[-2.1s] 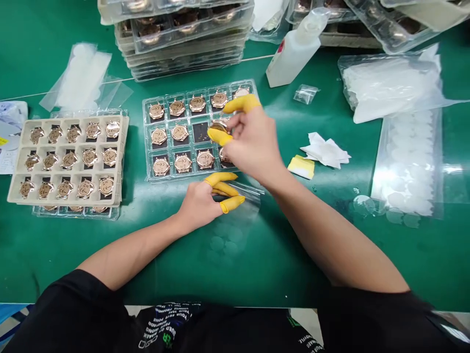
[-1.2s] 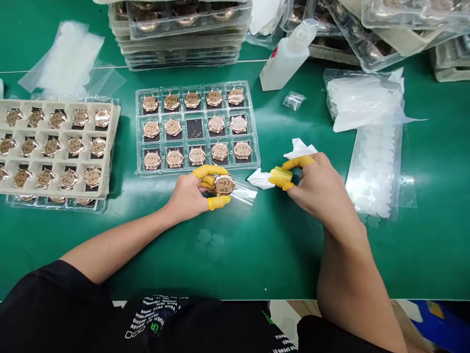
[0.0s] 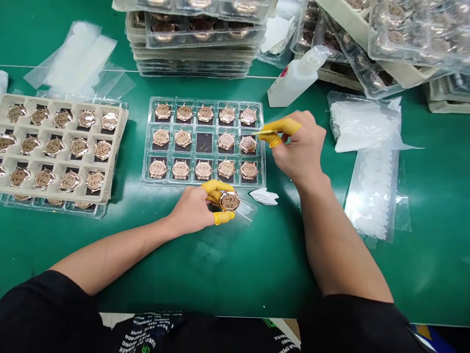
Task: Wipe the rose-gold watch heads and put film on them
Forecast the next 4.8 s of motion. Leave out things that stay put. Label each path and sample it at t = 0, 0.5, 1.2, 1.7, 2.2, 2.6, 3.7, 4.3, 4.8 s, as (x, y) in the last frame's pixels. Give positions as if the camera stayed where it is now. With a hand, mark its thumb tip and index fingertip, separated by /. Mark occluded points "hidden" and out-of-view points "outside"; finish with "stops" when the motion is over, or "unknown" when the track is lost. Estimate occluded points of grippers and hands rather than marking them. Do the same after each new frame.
yellow and white pad: (266, 133) (256, 151) (260, 151) (248, 144) (338, 149) (305, 199) stops
small white wiping cloth: (264, 197) (264, 197) (264, 197) (264, 197) (264, 197) (269, 209) (253, 214) (250, 214) (250, 164)
right hand: (266, 133)/(259, 134) (272, 148)/(255, 153) (276, 150)/(259, 156) (258, 140)/(254, 153) (328, 152)/(367, 123) (274, 206)/(262, 204) (238, 202)/(236, 202) (234, 200)/(231, 200) unknown

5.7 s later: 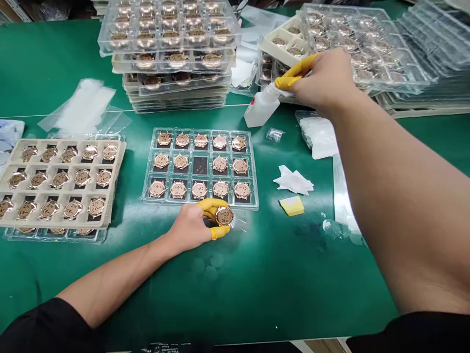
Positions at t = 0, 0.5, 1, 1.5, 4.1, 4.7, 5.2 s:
small white wiping cloth: (253, 117) (292, 83) (241, 224) (243, 219) (266, 228) stops

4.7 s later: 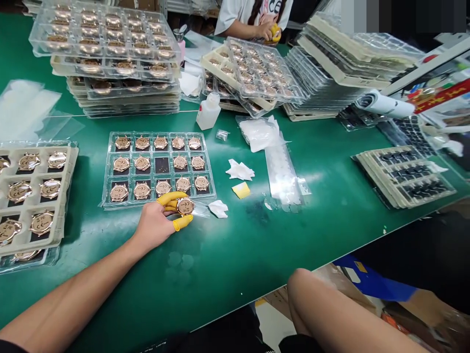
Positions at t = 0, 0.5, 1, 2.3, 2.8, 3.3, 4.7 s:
yellow and white pad: (242, 190) (242, 190) (242, 190) (242, 190) (242, 190) (242, 190) (253, 191)
clear sheet of round films: (185, 245) (185, 245) (195, 248) (192, 253) (190, 254) (190, 253) (192, 249)

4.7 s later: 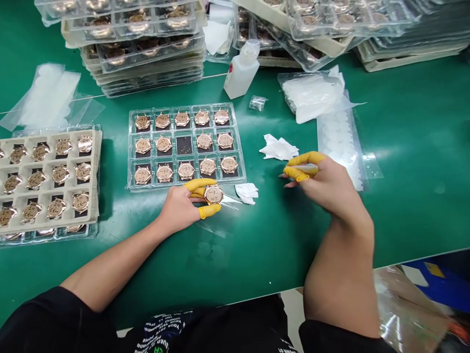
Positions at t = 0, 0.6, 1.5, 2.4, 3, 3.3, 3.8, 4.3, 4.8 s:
rose-gold watch head: (214, 194) (211, 194) (210, 194) (210, 193) (213, 194) (185, 144) hidden hidden hidden
yellow and white pad: (294, 174) (224, 198) (216, 201) (248, 182) (271, 164) stops
left hand: (220, 210)/(216, 184) (218, 211)/(215, 185) (216, 210)/(212, 185) (218, 207)/(213, 184) (217, 206)/(214, 180) (217, 204)/(214, 185) (215, 204)/(215, 190) (216, 201)/(213, 189) (215, 199)/(209, 186)
right hand: (282, 176)/(288, 167) (226, 197)/(226, 197) (226, 202)/(210, 207) (243, 181)/(249, 178) (216, 185)/(212, 172) (193, 139)/(189, 136) (168, 146)/(169, 145) (165, 148)/(164, 145) (166, 143)/(166, 132)

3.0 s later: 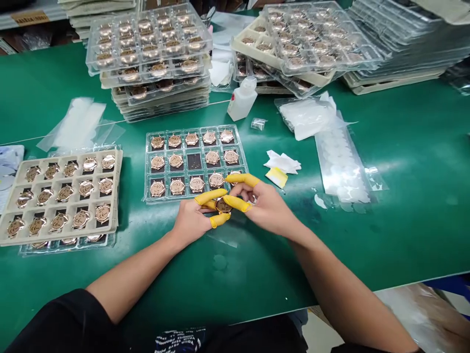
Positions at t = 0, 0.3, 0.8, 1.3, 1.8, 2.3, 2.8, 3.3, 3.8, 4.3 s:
rose-gold watch head: (223, 205) (196, 159) hidden hidden hidden (195, 162) stops
rose-gold watch head: (175, 161) (175, 161) (175, 161) (175, 160) (179, 154) (222, 199) (217, 197) (216, 200) stops
small white wiping cloth: (255, 205) (255, 205) (255, 205) (255, 205) (255, 205) (255, 205) (254, 202) (255, 200) (275, 90) (254, 86)
clear sheet of round films: (226, 245) (223, 248) (219, 249) (220, 250) (222, 246) (227, 242) (227, 234) (226, 239) (224, 243) (222, 242)
right hand: (226, 196)/(222, 184) (203, 155)/(200, 153) (181, 161)/(181, 160) (178, 163)/(177, 160) (180, 159)/(180, 150) (214, 203)/(221, 190) (260, 203)/(253, 200) (259, 196)/(252, 195) (272, 93)/(268, 84) (258, 74)/(265, 87)

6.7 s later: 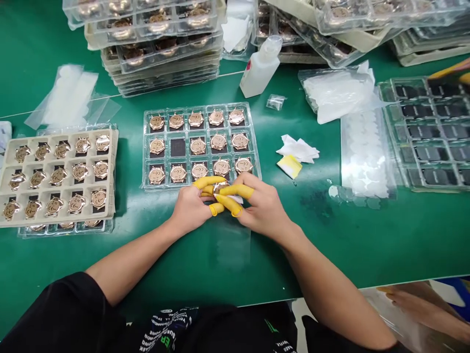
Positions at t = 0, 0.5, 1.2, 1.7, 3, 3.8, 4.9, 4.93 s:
rose-gold watch head: (220, 188) (230, 202) (232, 205) (227, 194) stops
small white wiping cloth: (234, 200) hidden hidden (269, 178) (269, 178) hidden hidden hidden
clear sheet of round films: (234, 235) (241, 235) (245, 237) (236, 233) (235, 230) stops
thin pale stick tool: hidden hidden hidden hidden (277, 186) (235, 196) (251, 179) (256, 177)
left hand: (229, 206)/(224, 181) (234, 214)/(232, 193) (236, 219)/(237, 196) (233, 211)/(231, 186) (234, 211)/(230, 186) (232, 212)/(231, 186) (233, 209)/(227, 185) (233, 208)/(227, 185)
right hand: (230, 190)/(227, 190) (241, 195)/(239, 190) (249, 186)/(244, 187) (240, 193)/(239, 195) (283, 187)/(280, 191) (250, 206)/(242, 208) (254, 201)/(246, 198) (257, 197)/(252, 196)

